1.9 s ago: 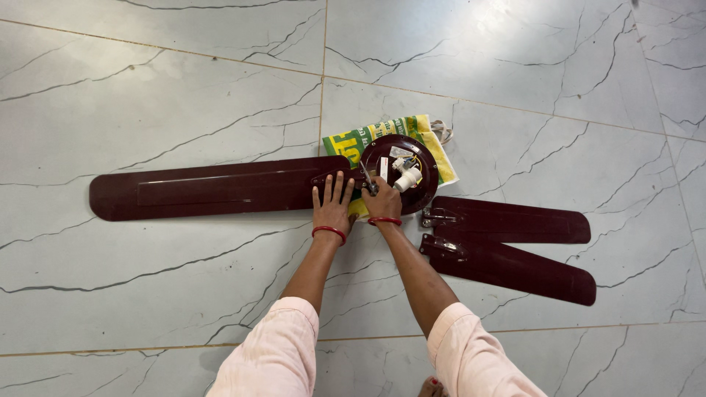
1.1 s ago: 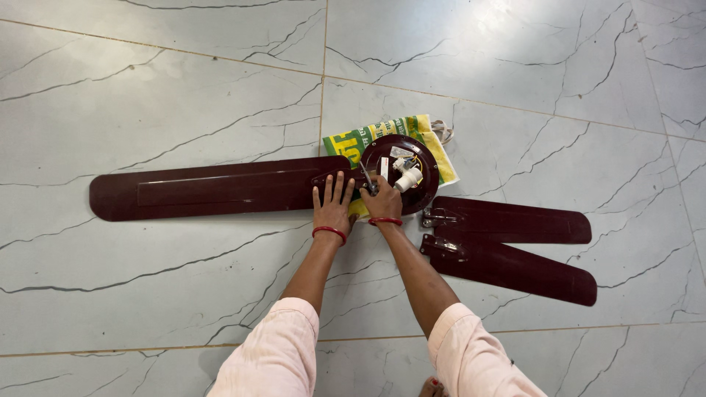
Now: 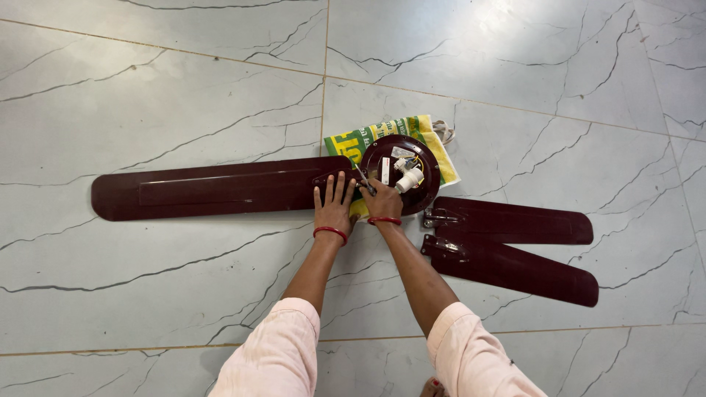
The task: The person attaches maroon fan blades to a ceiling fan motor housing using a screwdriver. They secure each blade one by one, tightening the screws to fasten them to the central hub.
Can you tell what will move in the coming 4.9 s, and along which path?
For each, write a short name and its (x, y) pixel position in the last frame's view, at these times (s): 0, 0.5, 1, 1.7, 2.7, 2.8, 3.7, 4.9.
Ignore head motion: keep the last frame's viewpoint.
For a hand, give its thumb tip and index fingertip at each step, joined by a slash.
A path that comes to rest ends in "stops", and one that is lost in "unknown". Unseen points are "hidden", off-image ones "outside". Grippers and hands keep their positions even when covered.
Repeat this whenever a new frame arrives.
screwdriver: (365, 180) (360, 178) (372, 186) (406, 220) (404, 233) (407, 229) (346, 206) (333, 201)
left hand: (357, 216)/(353, 179) (356, 215)/(352, 178) (355, 215)/(350, 178) (361, 225)/(355, 191) (389, 275)/(387, 245) (388, 275)/(386, 244) (311, 197)/(303, 172) (303, 174)/(292, 154)
right hand: (360, 188)/(366, 181) (359, 185)/(362, 180) (368, 194)/(371, 190) (398, 230)/(399, 227) (401, 245)/(403, 240) (403, 241)/(404, 236) (330, 213)/(329, 203) (318, 204)/(328, 198)

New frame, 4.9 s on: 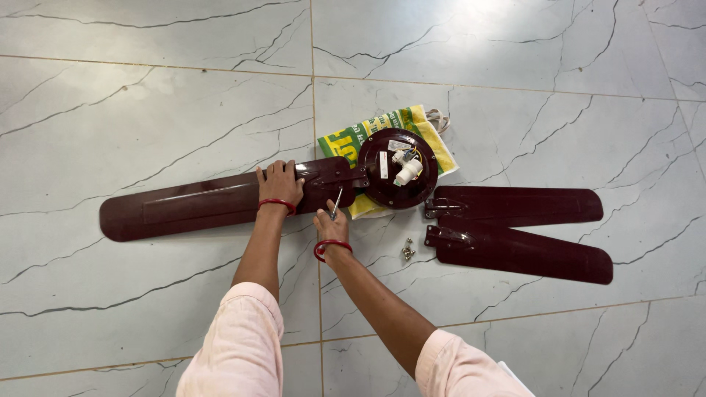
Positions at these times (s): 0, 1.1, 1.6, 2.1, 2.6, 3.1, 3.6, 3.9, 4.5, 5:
maroon fan blade: (234, 200) (327, 186) (410, 191) (494, 178) (528, 193) (533, 205) (522, 207) (520, 206) (523, 193) (522, 195)
screwdriver: (335, 205) (427, 159) (488, 144) (541, 90) (476, 144) (469, 171) (466, 173) (467, 172) (463, 169) (461, 161)
left hand: (302, 181)/(290, 162) (351, 142)/(337, 124) (394, 155)/(377, 131) (449, 172)/(427, 146) (484, 224)/(468, 210) (473, 231)/(453, 224) (471, 229)/(450, 222) stops
right hand: (319, 211)/(331, 203) (402, 162)/(407, 145) (458, 144)/(460, 126) (512, 100)/(516, 85) (471, 159)/(462, 151) (471, 183)/(462, 174) (467, 183)/(459, 176) (467, 182)/(459, 175) (466, 174)/(456, 167) (467, 171)/(455, 161)

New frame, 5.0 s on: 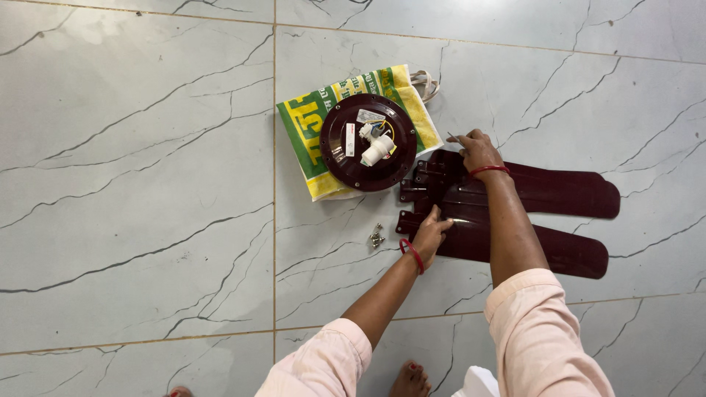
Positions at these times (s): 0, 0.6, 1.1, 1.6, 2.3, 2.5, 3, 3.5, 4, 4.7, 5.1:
screwdriver: (457, 139) (438, 126) (432, 138) (428, 138) (414, 149) (411, 159) (408, 156) (402, 150) (391, 140) (402, 146) (395, 149)
round maroon fan motor housing: (368, 142) (374, 143) (376, 142) (368, 137) (362, 134) (361, 136) (359, 134) (354, 131) (341, 124) (347, 130) (345, 129)
yellow and green printed bag: (359, 132) (359, 132) (365, 133) (367, 132) (369, 141) (370, 145) (367, 143) (364, 140) (356, 133) stops
left hand: (452, 220)/(434, 207) (358, 190)/(348, 176) (346, 161)/(328, 148) (333, 158)/(316, 145) (325, 155)/(307, 132) (328, 163)/(308, 140) (329, 167)/(307, 143) (327, 166)/(304, 144) (314, 160)/(291, 140) (321, 164)/(297, 140) (325, 166)/(299, 146)
right hand: (463, 152)/(450, 138) (421, 135)/(422, 124) (414, 138)/(418, 125) (407, 136)/(412, 124) (400, 146)/(404, 137) (397, 155)/(404, 150) (393, 153)/(407, 146) (389, 147)/(399, 138) (376, 141)/(388, 133) (383, 147)/(389, 139) (383, 151)/(391, 139)

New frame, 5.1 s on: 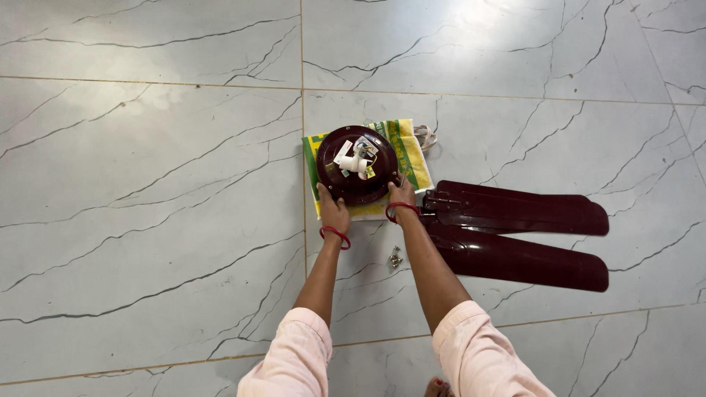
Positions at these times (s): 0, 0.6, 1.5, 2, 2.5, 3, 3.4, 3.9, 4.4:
screwdriver: (400, 180) (400, 181) (398, 180) (413, 177) (443, 196) (473, 213) (476, 204) (470, 193) (460, 187)
left hand: (340, 198)/(317, 183) (353, 207)/(327, 190) (364, 216)/(341, 198) (391, 226)/(368, 207) (420, 235)/(400, 215) (457, 248)/(436, 226) (463, 246)/(441, 227) (465, 236)/(440, 220) (464, 229)/(438, 215)
right hand: (390, 183)/(397, 172) (391, 186)/(394, 172) (390, 189)/(392, 176) (413, 189)/(405, 181) (453, 205)/(445, 202) (475, 225)/(468, 217) (476, 214)/(469, 205) (472, 204)/(466, 194) (462, 195)/(457, 179)

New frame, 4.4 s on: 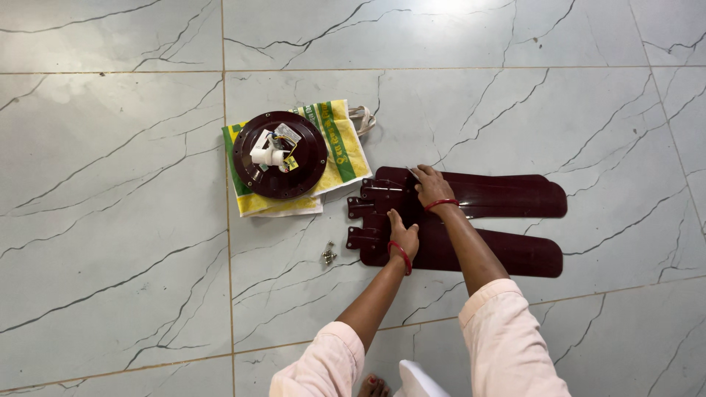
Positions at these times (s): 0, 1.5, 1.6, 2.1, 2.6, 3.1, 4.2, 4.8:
maroon fan blade: (469, 192) (487, 195) (488, 200) (455, 225) (429, 246) (412, 251) stops
screwdriver: (416, 176) (442, 148) (443, 150) (429, 168) (415, 184) (395, 192) stops
round maroon fan motor housing: (279, 154) (279, 154) (279, 154) (279, 154) (279, 154) (300, 155) stops
left hand: (415, 225)/(390, 208) (418, 226)/(396, 207) (418, 226)/(396, 206) (412, 236)/(390, 214) (380, 245)/(362, 222) (330, 223)/(306, 198) (313, 235)/(301, 198) (317, 230)/(310, 195)
right hand: (418, 185)/(414, 167) (441, 156)/(440, 153) (441, 154)/(440, 151) (426, 175)/(426, 172) (409, 192)/(412, 187) (390, 196)/(392, 191) (389, 199)/(389, 195) (386, 199)/(387, 195)

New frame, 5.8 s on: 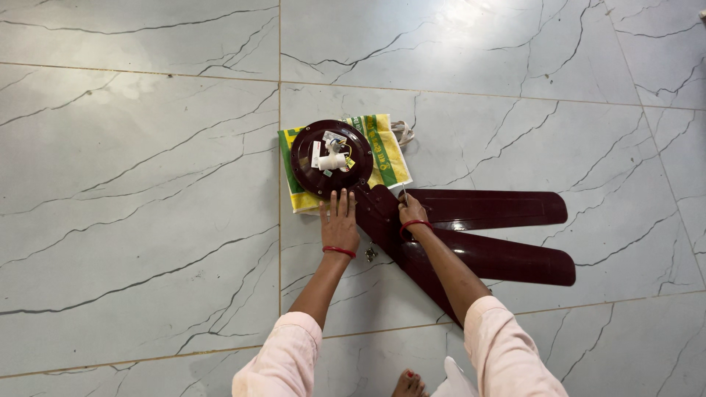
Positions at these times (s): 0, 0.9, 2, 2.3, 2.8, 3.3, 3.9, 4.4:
screwdriver: (405, 196) (403, 199) (366, 253) (359, 259) (347, 269) hidden hidden hidden
right hand: (400, 204)/(401, 200) (403, 204)/(404, 195) (373, 269)/(359, 245) (371, 265)/(358, 246) (357, 259)/(343, 249) (350, 248)/(337, 236) (351, 242)/(341, 237) (373, 193)/(370, 186)

